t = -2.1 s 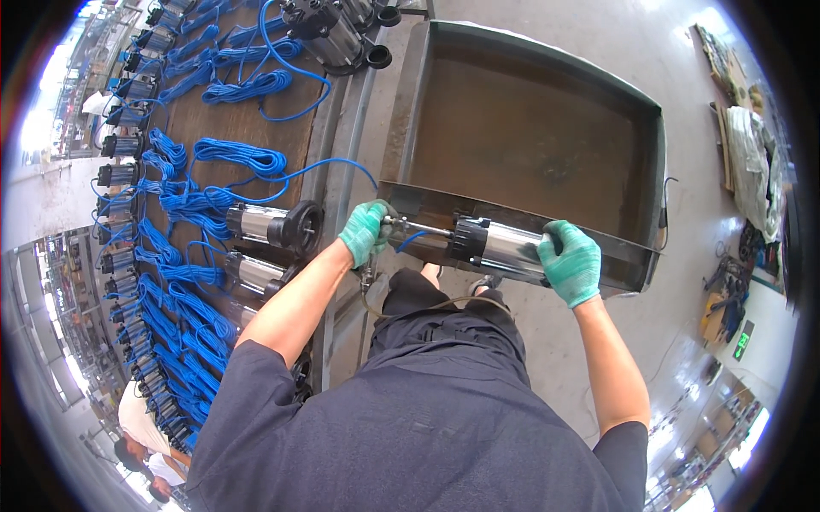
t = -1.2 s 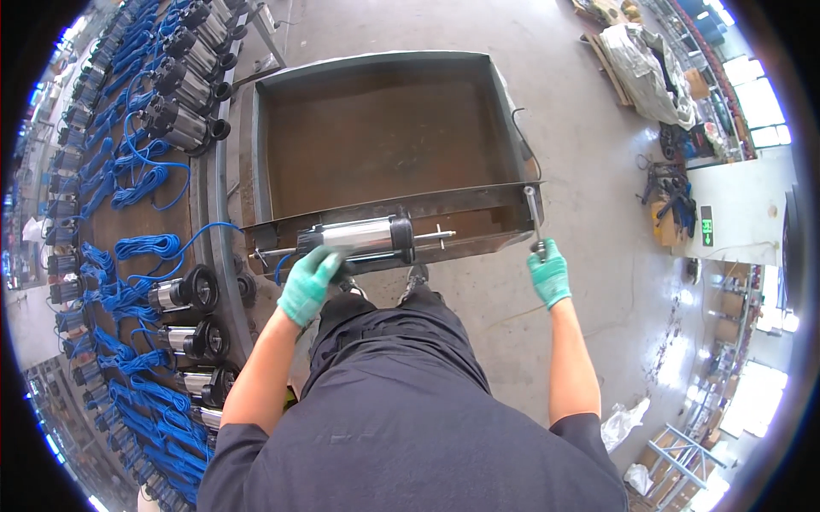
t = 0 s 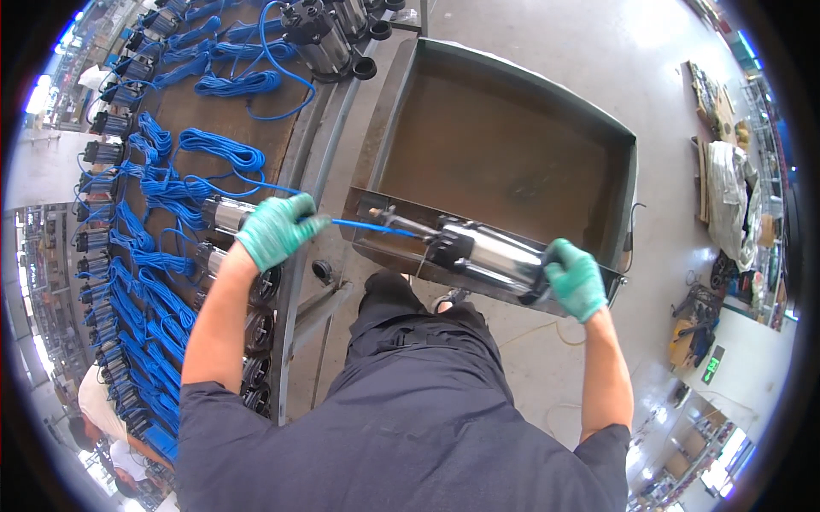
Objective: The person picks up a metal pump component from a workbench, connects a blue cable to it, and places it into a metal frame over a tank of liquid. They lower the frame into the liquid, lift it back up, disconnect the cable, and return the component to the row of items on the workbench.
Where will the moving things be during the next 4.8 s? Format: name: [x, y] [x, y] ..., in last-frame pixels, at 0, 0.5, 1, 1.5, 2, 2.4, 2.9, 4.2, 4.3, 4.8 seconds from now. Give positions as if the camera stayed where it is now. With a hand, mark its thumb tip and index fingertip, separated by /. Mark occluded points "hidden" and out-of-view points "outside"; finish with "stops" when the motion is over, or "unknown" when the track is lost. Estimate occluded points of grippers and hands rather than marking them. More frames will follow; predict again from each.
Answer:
steel pump with black end caps: [493, 259] [533, 196] [496, 178] stops
blue coiled pump cable: [224, 150] [224, 148] [228, 146] [231, 145] [236, 146] [237, 146] [240, 145] [246, 143] stops
metal T-handle valve fitting: [402, 223] [472, 166] [437, 157] [443, 155] stops
left hand: [327, 219]/[308, 216] [417, 182]/[423, 176] [415, 178]/[414, 178] [409, 179]/[404, 181] [402, 173]/[395, 176] stops
right hand: [555, 265]/[551, 257] [569, 201]/[573, 193] [531, 182]/[535, 168] [596, 229]/[599, 221] [593, 227]/[595, 233] [591, 230]/[591, 235] unknown

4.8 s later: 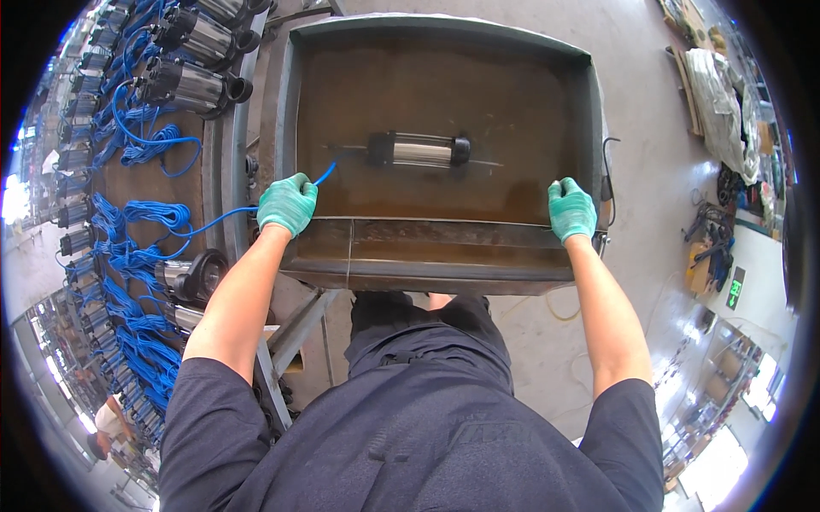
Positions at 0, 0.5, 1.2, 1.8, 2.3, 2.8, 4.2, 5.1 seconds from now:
steel pump with black end caps: [419, 150] [419, 150] [455, 159] [440, 163] [426, 170] [432, 170] [361, 207] [398, 262]
metal T-handle valve fitting: [346, 147] [346, 147] hidden hidden hidden hidden [248, 217] [285, 270]
metal T-handle plug rod: [486, 163] [486, 163] [491, 164] [474, 180] [461, 190] [467, 189] [457, 232] [482, 263]
left hand: [309, 183]/[306, 187] [313, 186]/[309, 184] [467, 140]/[459, 141] [432, 161]/[425, 157] [415, 170]/[406, 170] [422, 170]/[412, 170] [409, 229]/[378, 244] [374, 274]/[356, 256]

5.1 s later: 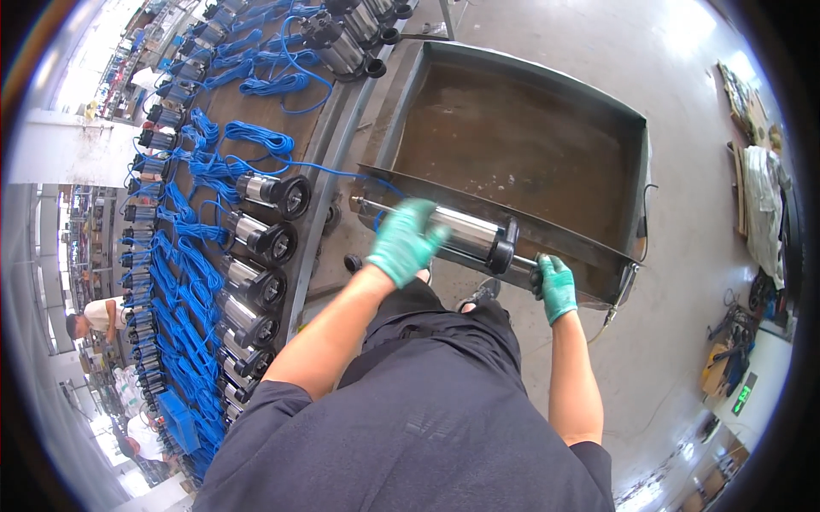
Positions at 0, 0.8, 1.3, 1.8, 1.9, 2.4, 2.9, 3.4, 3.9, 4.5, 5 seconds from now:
metal T-handle valve fitting: [369, 206] [384, 210] [388, 211] [383, 209] [385, 210] [387, 210] [385, 209] [367, 195] [364, 172] stops
left hand: [444, 227]/[434, 211] [388, 197]/[386, 212] [392, 198]/[390, 211] [389, 197]/[392, 210] [390, 194]/[395, 208] [389, 193]/[394, 208] [389, 195]/[394, 201] [368, 184]/[371, 189] [368, 183]/[358, 194] [417, 238]/[423, 204] [425, 245]/[432, 211]
right hand: [541, 256]/[535, 259] [499, 226]/[503, 220] [501, 225]/[505, 220] [501, 224]/[505, 220] [501, 224]/[505, 220] [502, 225]/[506, 221] [501, 226]/[505, 222] [501, 225]/[505, 221] [501, 227]/[505, 222] [547, 255]/[553, 266] [525, 263]/[538, 255]

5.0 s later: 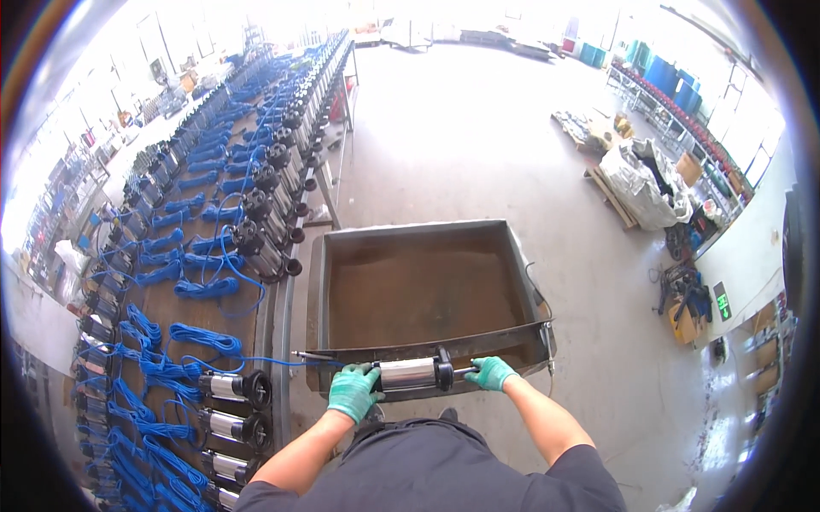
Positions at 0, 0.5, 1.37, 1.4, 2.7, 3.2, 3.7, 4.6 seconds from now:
steel pump with black end caps: [407, 375] [405, 372] [404, 370] [404, 371] [405, 370] [419, 371] [463, 358] [458, 357]
metal T-handle plug rod: [466, 371] [461, 369] [460, 368] [460, 369] [527, 351] hidden hidden hidden
left hand: [382, 396]/[377, 369] [382, 395]/[376, 367] [380, 393]/[374, 366] [380, 393]/[374, 365] [379, 394]/[374, 366] [335, 375]/[327, 360] [397, 379]/[392, 363] [394, 369]/[384, 365]
right hand: [466, 374]/[472, 364] [467, 378]/[470, 371] [467, 375]/[460, 361] [467, 376]/[462, 364] [519, 347]/[527, 340] [470, 360]/[465, 347] [498, 355]/[494, 345] [483, 365]/[481, 356]

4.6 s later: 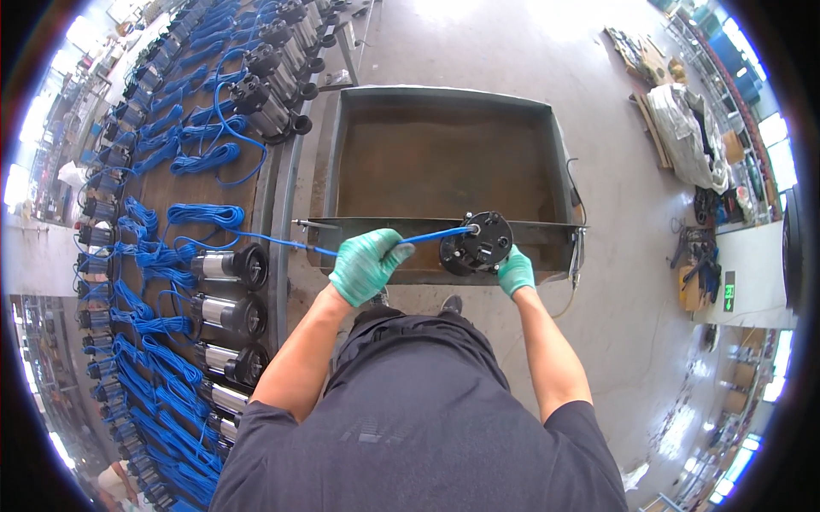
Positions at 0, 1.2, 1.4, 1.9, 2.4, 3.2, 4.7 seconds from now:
steel pump with black end caps: [478, 243] [472, 249] [479, 247] [409, 252] [295, 203] [230, 214] [230, 214]
blue coiled pump cable: [206, 215] [194, 217] [187, 218] [191, 213] [183, 214] [175, 223] [192, 186]
rectangular metal water tank cart: [446, 182] [446, 182] [446, 182] [446, 182] [446, 182] [446, 182] [446, 162]
left hand: [411, 248]/[400, 243] [394, 235]/[385, 230] [381, 232]/[366, 225] [247, 211]/[254, 203] [225, 218]/[231, 214] [182, 241]/[173, 239] [371, 157]/[360, 171]
right hand: [503, 258]/[503, 248] [497, 260]/[495, 247] [501, 257]/[499, 248] [473, 265]/[467, 231] [357, 206]/[357, 195] [265, 180]/[283, 182] [507, 167]/[511, 176]

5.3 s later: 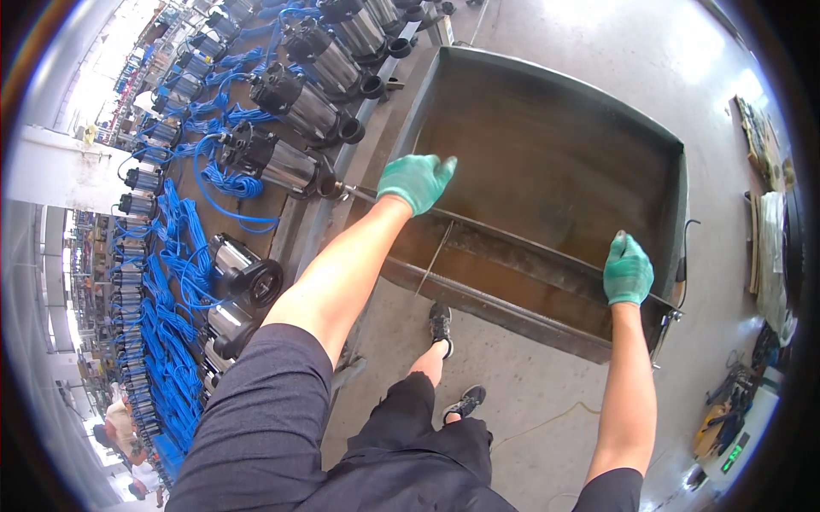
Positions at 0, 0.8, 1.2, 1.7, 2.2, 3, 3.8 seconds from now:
rectangular metal water tank cart: [532, 198] [543, 114] [547, 97] [563, 83] [557, 81] [539, 110] [501, 44]
steel pump with black end caps: [279, 163] [279, 163] [279, 163] [279, 163] [279, 163] [263, 167] [539, 168]
left hand: [454, 159]/[433, 172] [493, 85]/[471, 103] [499, 85]/[478, 103] [492, 90]/[473, 107] [490, 86]/[479, 97] [217, 143]/[239, 143] [471, 85]/[486, 112]
right hand: [622, 232]/[620, 243] [643, 150]/[644, 164] [647, 154]/[647, 168] [638, 157]/[637, 171] [634, 165]/[636, 179] [631, 154]/[632, 160] [603, 214]/[594, 189]

